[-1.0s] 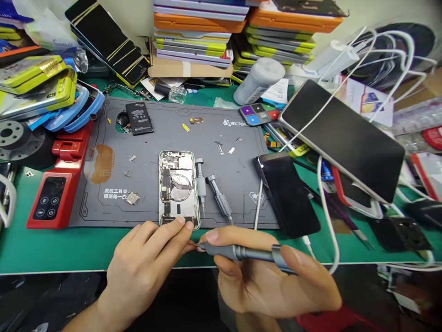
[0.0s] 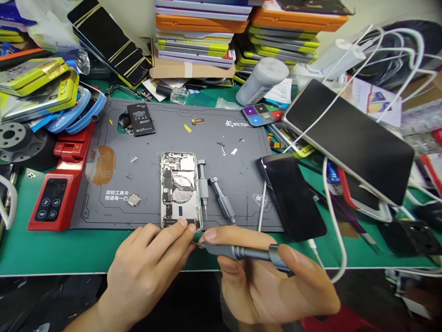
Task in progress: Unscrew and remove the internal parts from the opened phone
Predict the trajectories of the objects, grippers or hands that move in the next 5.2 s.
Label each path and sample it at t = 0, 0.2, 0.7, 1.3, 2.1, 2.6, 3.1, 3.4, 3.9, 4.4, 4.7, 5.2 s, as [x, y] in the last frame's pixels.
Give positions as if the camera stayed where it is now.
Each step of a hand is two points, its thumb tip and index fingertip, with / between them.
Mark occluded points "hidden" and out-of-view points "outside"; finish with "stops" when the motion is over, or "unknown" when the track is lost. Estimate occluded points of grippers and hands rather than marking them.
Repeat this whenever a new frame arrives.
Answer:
gray precision screwdriver: [243, 253] [243, 253] [246, 256] [264, 255] [213, 230] [197, 225] [196, 229] [196, 227] [250, 234] [231, 226] stops
right hand: [226, 241]/[293, 251] [230, 242]/[300, 256] [228, 247]/[296, 261] [230, 241]/[322, 256] [197, 228]/[233, 229] [204, 232]/[216, 232] [206, 234]/[213, 221] [212, 229]/[207, 213] [222, 234]/[289, 218] [217, 228]/[261, 201] [218, 230]/[260, 199] [220, 230]/[266, 199]

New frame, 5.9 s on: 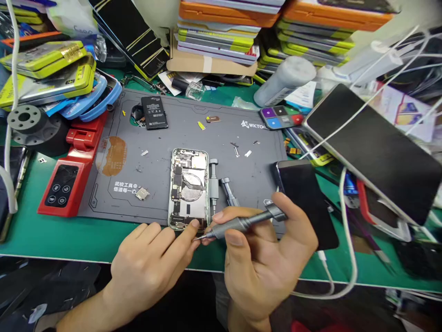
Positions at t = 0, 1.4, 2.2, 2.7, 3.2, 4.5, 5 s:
gray precision screwdriver: [243, 223] [248, 226] [246, 226] [247, 225] [244, 240] [235, 232] [225, 242]
left hand: [190, 239]/[196, 221] [191, 242]/[197, 222] [188, 240]/[196, 221] [189, 241]/[195, 221] [190, 247]/[194, 230] [183, 241]/[185, 231] [182, 241]/[185, 231]
right hand: [222, 229]/[279, 200] [231, 232]/[283, 203] [234, 233]/[283, 205] [237, 232]/[287, 202] [223, 239]/[286, 248] [221, 227]/[277, 230] [219, 234]/[257, 246]

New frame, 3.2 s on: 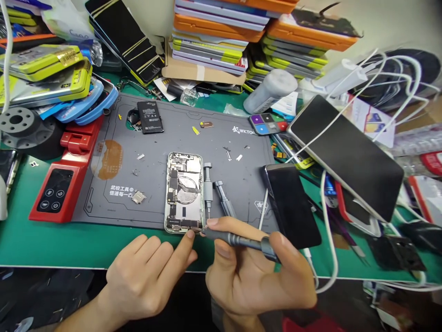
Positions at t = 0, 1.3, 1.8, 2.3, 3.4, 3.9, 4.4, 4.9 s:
gray precision screwdriver: [238, 241] [229, 234] [221, 243] [239, 238] [224, 241] [218, 247] [221, 242] [224, 237]
left hand: [186, 250]/[190, 232] [179, 244]/[181, 233] [179, 244]/[182, 234] [181, 244]/[181, 231] [181, 248]/[183, 234] [178, 246]/[181, 234] [179, 254]/[178, 242] [179, 256]/[177, 245]
right hand: [218, 241]/[277, 247] [216, 229]/[269, 231] [214, 236]/[251, 247] [227, 236]/[280, 236] [209, 238]/[252, 250] [221, 245]/[247, 256] unknown

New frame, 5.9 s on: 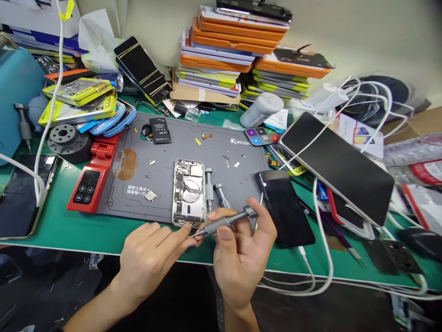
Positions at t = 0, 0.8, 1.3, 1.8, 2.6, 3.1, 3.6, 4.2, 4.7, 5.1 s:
gray precision screwdriver: [227, 221] [248, 225] [237, 229] [231, 228] [232, 229] [260, 228] [254, 227] [256, 224] [246, 225] [241, 221]
small square metal phone part: [150, 195] [150, 195] [150, 195] [150, 195] [150, 195] [150, 195] [143, 199] [177, 208] [178, 210] [179, 211]
left hand: [191, 238]/[191, 227] [192, 239]/[189, 225] [188, 233]/[190, 225] [188, 234]/[189, 226] [188, 234]/[189, 226] [172, 232]/[174, 223] [144, 201]/[138, 200] [171, 210]/[175, 206] [173, 212]/[178, 213] [174, 213]/[175, 218]
right hand: [220, 225]/[248, 200] [240, 227]/[283, 208] [227, 228]/[262, 224] [229, 236]/[255, 228] [238, 233]/[254, 229] [248, 224]/[289, 211] [253, 225]/[282, 208] [254, 223]/[279, 204] [248, 222]/[267, 203] [244, 221]/[260, 201]

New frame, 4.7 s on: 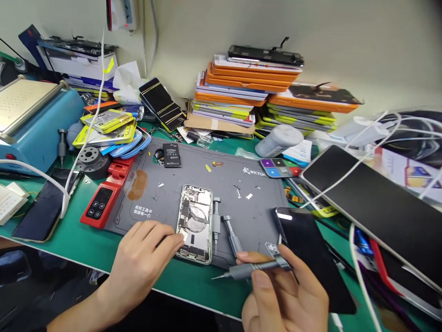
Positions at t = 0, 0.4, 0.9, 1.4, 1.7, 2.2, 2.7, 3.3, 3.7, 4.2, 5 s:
gray precision screwdriver: [254, 268] [249, 263] [265, 278] [194, 251] [193, 258] [195, 258] [194, 256] [192, 254] [194, 255] stops
left hand: [177, 238]/[181, 240] [177, 239]/[178, 244] [174, 250]/[183, 240] [172, 247]/[181, 241] [171, 247]/[182, 240] [170, 244]/[179, 235] [171, 243]/[179, 235] [172, 243]/[180, 235] [171, 243]/[180, 234] [170, 242]/[179, 235] [171, 247]/[180, 239]
right hand: [257, 265]/[280, 248] [253, 264]/[273, 243] [261, 273]/[271, 257] [196, 243]/[191, 236] [196, 247]/[189, 235] [206, 247]/[191, 234] stops

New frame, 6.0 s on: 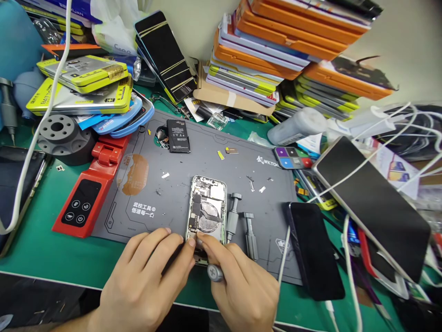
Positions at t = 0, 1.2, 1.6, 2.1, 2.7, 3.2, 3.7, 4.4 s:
gray precision screwdriver: [214, 270] hidden hidden [389, 270] hidden hidden hidden hidden
gray precision screwdriver: [251, 237] [251, 237] [251, 237] [251, 237] [251, 237] [249, 237] [287, 241] [269, 293]
left hand: [180, 256]/[190, 244] [183, 257]/[192, 248] [179, 249]/[195, 239] [171, 267]/[184, 277] [160, 214]/[159, 208] [167, 207]/[161, 209] [173, 282]/[148, 278] [188, 268]/[191, 265]
right hand: [222, 250]/[201, 237] [311, 297]/[377, 291] [380, 264]/[388, 228] [281, 222]/[278, 191] [250, 249]/[247, 232] [259, 243]/[244, 236] [276, 248]/[272, 239] [262, 290]/[329, 276]

